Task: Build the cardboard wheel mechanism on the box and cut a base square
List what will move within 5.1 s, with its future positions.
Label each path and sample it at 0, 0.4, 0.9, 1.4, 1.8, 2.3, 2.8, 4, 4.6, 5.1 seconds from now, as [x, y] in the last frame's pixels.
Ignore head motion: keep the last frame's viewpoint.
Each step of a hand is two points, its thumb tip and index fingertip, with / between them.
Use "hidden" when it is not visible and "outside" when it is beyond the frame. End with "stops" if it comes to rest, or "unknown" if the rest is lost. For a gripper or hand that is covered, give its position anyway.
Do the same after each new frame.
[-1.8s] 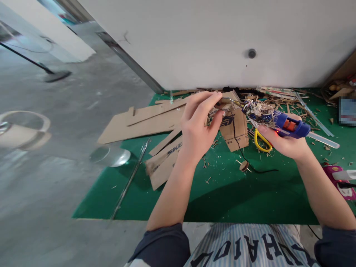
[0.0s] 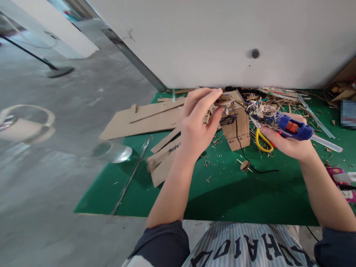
blue hot glue gun: [285, 125] [286, 125] [290, 122] [280, 134] [277, 138] [272, 140] hidden hidden hidden hidden
small printed cardboard piece: [224, 99] [226, 100] [224, 100] [201, 96] [202, 97] [208, 94] [217, 92] [216, 95] stops
left hand: [219, 109]/[223, 91] [218, 109]/[225, 93] [216, 108]/[223, 92] [199, 103]/[198, 86] [187, 99]/[198, 88] [208, 93]/[206, 86] [223, 99]/[215, 86] [224, 102]/[218, 89] [224, 104]/[218, 91] [223, 104]/[218, 93]

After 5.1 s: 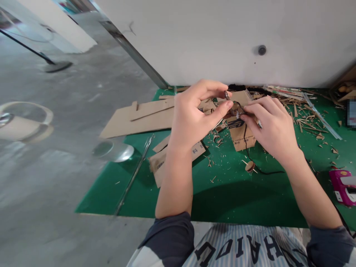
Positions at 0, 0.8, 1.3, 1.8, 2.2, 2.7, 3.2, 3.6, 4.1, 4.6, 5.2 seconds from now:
blue hot glue gun: hidden hidden hidden hidden hidden hidden [280, 142] [280, 142] [285, 134] [335, 78] [281, 101]
cardboard box model with black string: [241, 123] [241, 124] [241, 124] [242, 124] [242, 124] [243, 124] [250, 124] [237, 119] [238, 118] [235, 118] [234, 118]
small printed cardboard piece: [228, 96] [230, 97] [231, 97] [230, 97] [230, 97] [233, 96] [248, 93] [238, 89] [243, 83] [241, 92] [239, 89]
left hand: [234, 104]/[230, 92] [236, 104]/[230, 92] [236, 105]/[228, 92] [237, 105]/[227, 93] [238, 105]/[227, 92] [239, 126]/[227, 77] unknown
right hand: [247, 114]/[242, 115] [246, 113]/[244, 115] [249, 114]/[244, 114] [250, 114]/[243, 115] [249, 113]/[244, 115] [251, 113]/[246, 113] [262, 110]/[255, 102] [288, 127]/[284, 119] [288, 140]/[287, 130] [304, 96]/[308, 91] [248, 111]/[258, 95]

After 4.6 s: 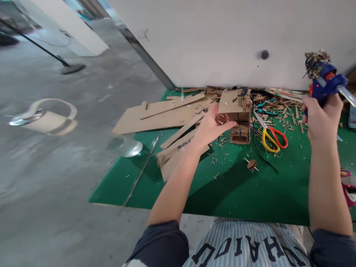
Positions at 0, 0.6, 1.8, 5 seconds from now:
blue hot glue gun: [324, 80] [278, 99] [269, 103] [260, 109]
left hand: [238, 123]/[228, 114] [233, 118]/[228, 118] [195, 106]/[196, 115] [193, 87]/[190, 86]
right hand: [302, 97]/[306, 92] [250, 110]/[260, 96] [244, 116]/[254, 108] [247, 114]/[254, 114]

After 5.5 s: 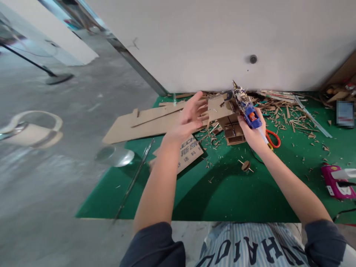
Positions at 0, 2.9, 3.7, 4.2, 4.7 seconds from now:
blue hot glue gun: [247, 110] [289, 119] [291, 122] [289, 119] [288, 120]
cardboard box model with black string: [229, 119] [237, 121] stops
small printed cardboard piece: [229, 96] [246, 109] [246, 109] [247, 108] [247, 106]
left hand: [203, 123]/[202, 93] [233, 126]/[233, 106] stops
right hand: [238, 117]/[245, 116] [281, 131]/[289, 133] [284, 137]/[292, 135] [281, 130]/[292, 133] [283, 130]/[297, 135]

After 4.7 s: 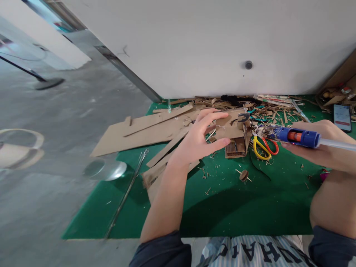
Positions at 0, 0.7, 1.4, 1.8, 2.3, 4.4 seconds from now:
blue hot glue gun: [286, 134] [287, 137] [289, 134] [294, 134] [287, 132] [291, 129]
small printed cardboard piece: [243, 118] [243, 118] [244, 118] [245, 118] [247, 105] [249, 105]
left hand: [232, 139]/[229, 117] [232, 139]/[229, 117] [231, 139]/[229, 117] [230, 140]/[229, 116] [228, 132]/[229, 115] [229, 131]/[230, 117]
right hand: [281, 145]/[296, 149] [280, 148]/[293, 150] [281, 145]/[294, 147] [282, 143]/[297, 146] [281, 142]/[291, 143] [287, 141]/[297, 143]

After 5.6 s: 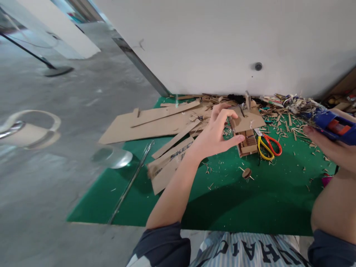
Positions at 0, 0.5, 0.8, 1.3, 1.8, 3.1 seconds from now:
blue hot glue gun: [327, 120] [286, 132] [278, 131] [273, 130] [274, 130] [318, 92]
small printed cardboard piece: [248, 100] [257, 102] [256, 102] [258, 103] [255, 101] [254, 98]
left hand: [244, 136]/[237, 121] [256, 147]/[246, 121] [261, 146]/[243, 112] [261, 146]/[245, 113] [261, 145]/[241, 110] [242, 138]/[235, 100]
right hand: [301, 132]/[308, 124] [291, 139]/[288, 133] [285, 135]/[283, 130] [278, 135]/[277, 131] [281, 137]/[282, 135] [298, 99]/[292, 102]

